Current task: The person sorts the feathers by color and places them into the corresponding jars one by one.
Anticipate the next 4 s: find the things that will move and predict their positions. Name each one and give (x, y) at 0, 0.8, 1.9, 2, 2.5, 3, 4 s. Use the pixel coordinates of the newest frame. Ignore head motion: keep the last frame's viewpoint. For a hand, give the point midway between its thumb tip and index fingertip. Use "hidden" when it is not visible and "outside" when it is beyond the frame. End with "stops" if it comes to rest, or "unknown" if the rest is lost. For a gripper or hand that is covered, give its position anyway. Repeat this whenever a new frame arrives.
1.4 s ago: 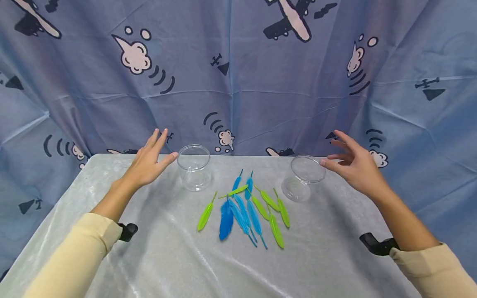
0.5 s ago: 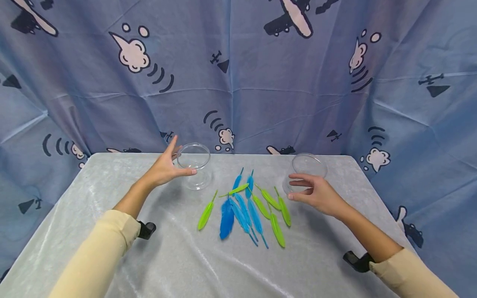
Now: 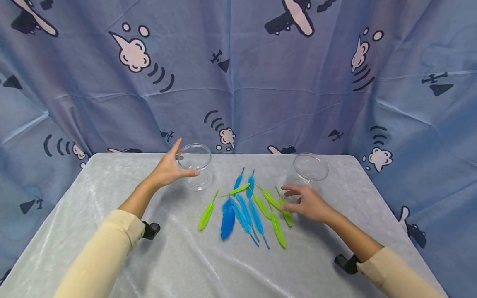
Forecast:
green feather: (286, 213) (286, 211) (285, 211) (287, 210) (286, 203) (276, 185) (237, 150)
right hand: (288, 197) (287, 200) (291, 197) (292, 196) (291, 192) (284, 177) (247, 147)

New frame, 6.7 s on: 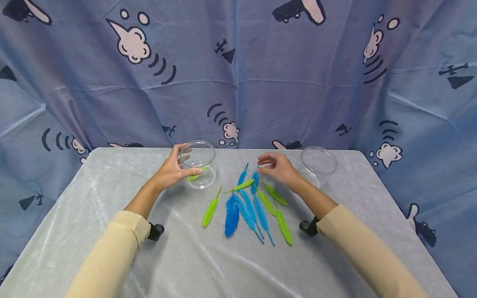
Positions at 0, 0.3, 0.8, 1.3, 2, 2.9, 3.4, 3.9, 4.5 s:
green feather: (276, 195) (276, 195) (276, 195) (276, 196) (275, 195) (267, 174) (256, 159) (239, 148) (222, 142)
right hand: (266, 164) (272, 173) (278, 180) (277, 183) (276, 182) (275, 160) (262, 147) (245, 138) (229, 132)

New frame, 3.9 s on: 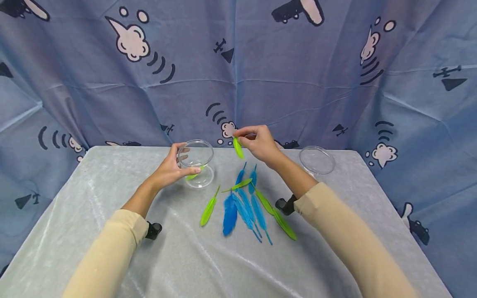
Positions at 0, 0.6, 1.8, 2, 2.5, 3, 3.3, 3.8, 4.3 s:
green feather: (238, 147) (221, 141) (203, 147) (205, 150) (198, 171) stops
right hand: (244, 137) (228, 131) (215, 139) (216, 142) (227, 142) (257, 164) (270, 177) (275, 191) (275, 194)

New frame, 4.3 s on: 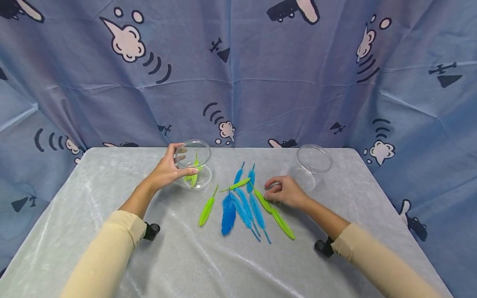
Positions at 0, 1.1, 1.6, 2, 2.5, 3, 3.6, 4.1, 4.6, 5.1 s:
green feather: (282, 223) (279, 217) (274, 205) (267, 195) (257, 180) (243, 161) (224, 141) (208, 142) (202, 157) (197, 175)
right hand: (273, 193) (272, 187) (274, 173) (273, 163) (269, 150) (264, 134) (251, 116) (233, 119) (221, 135) (217, 147)

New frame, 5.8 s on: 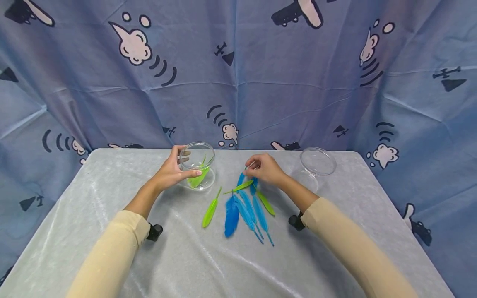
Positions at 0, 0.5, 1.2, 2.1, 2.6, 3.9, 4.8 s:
green feather: (266, 204) (266, 204) (270, 205) (272, 202) (274, 196) (256, 167) (232, 142)
right hand: (253, 169) (263, 183) (265, 191) (268, 188) (271, 183) (262, 153) (243, 128)

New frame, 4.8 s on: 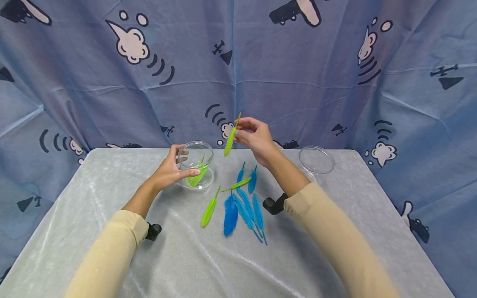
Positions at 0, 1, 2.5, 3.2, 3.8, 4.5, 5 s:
green feather: (230, 141) (206, 149) (199, 173) stops
right hand: (242, 127) (217, 135) (241, 153) (260, 168) (259, 172) (258, 174) (261, 168)

